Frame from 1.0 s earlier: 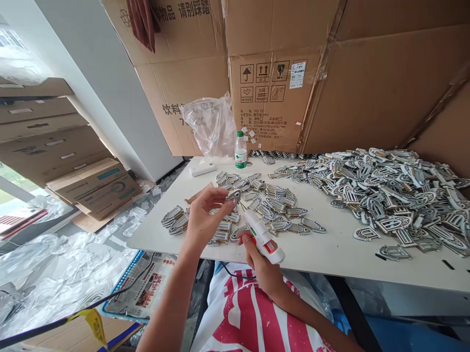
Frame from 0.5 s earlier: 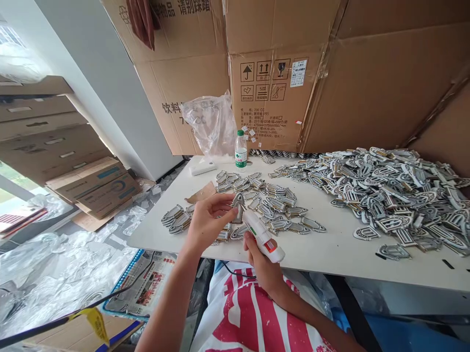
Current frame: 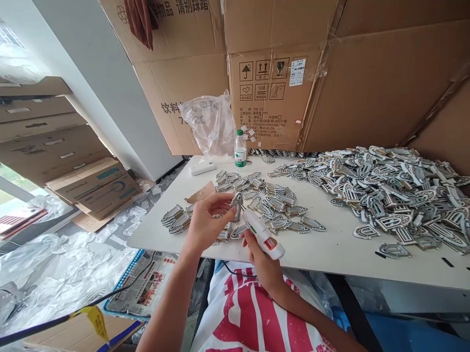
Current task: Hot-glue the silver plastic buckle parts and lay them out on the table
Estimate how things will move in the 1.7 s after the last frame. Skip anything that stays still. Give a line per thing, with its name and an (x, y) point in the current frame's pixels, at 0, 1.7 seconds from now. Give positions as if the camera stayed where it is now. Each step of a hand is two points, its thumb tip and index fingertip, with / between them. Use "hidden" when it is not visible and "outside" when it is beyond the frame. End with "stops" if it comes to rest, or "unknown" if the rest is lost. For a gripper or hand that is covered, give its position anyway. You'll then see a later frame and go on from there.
silver plastic buckle: (236, 202) (207, 213)
left hand: (239, 209)/(237, 198) (218, 216)/(222, 212)
right hand: (245, 230)/(245, 246) (250, 227)/(249, 231)

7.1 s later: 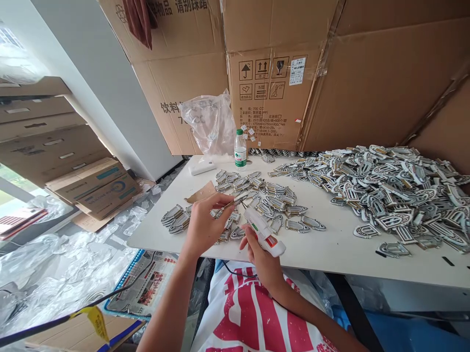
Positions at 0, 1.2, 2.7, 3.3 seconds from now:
silver plastic buckle: (236, 200) (206, 189) (235, 204) (218, 196)
left hand: (236, 205)/(237, 202) (215, 191)/(211, 186) (238, 208)/(234, 204) (220, 198)/(217, 194)
right hand: (246, 226)/(246, 249) (240, 235)/(239, 243) (246, 232)/(246, 240) (244, 235)/(242, 239)

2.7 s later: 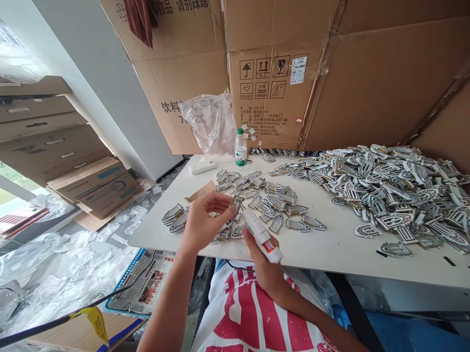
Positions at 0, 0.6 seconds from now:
silver plastic buckle: (236, 203) (218, 196)
left hand: (239, 208)/(234, 204) (220, 198)/(217, 193)

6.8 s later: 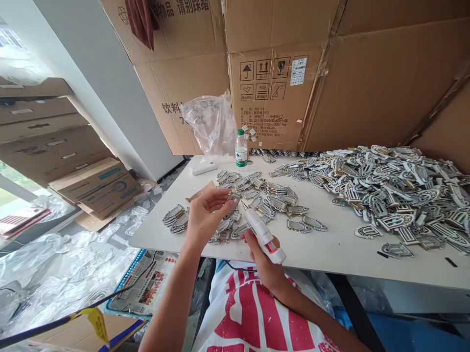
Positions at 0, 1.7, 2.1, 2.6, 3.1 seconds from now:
silver plastic buckle: (234, 198) (223, 211) (220, 192) (171, 200) (175, 209)
left hand: (237, 202)/(232, 193) (234, 206)/(240, 202) (221, 196)/(221, 190) (171, 200)/(171, 198) (175, 205)/(175, 205)

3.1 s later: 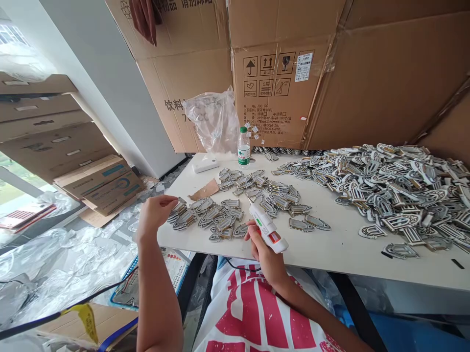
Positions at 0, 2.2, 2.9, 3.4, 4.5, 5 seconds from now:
white hot glue gun: (267, 228) (276, 239) (294, 227) hidden (270, 232) (270, 233)
silver plastic buckle: hidden hidden (248, 223) (259, 218) (240, 201) (242, 202)
left hand: (178, 202)/(178, 202) (265, 218)/(271, 222) (255, 224)/(264, 224) (263, 221)/(260, 222) (246, 204)/(245, 201) (247, 207)/(245, 204)
right hand: (251, 224)/(247, 227) (255, 232)/(253, 248) (273, 217)/(268, 232) unknown

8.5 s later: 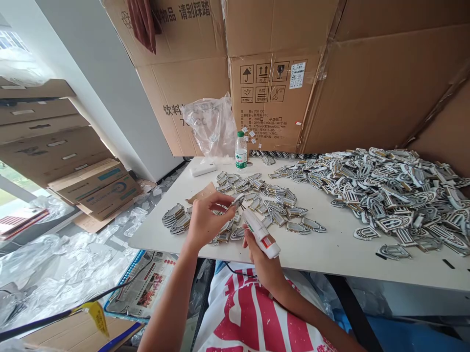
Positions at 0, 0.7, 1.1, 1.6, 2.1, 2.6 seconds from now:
white hot glue gun: (260, 234) (276, 216) (291, 216) (286, 215) (288, 215) (296, 218)
silver plastic buckle: (236, 201) (218, 195) (210, 205) (204, 211) stops
left hand: (237, 206)/(236, 203) (223, 198)/(218, 195) (212, 206)/(211, 204) (207, 214)/(208, 214) (204, 211)/(207, 211) (266, 236)/(267, 230)
right hand: (246, 229)/(245, 239) (261, 219)/(255, 221) (279, 213)/(272, 217) (271, 214)/(267, 219) (274, 214)/(269, 218) (280, 215)/(276, 219)

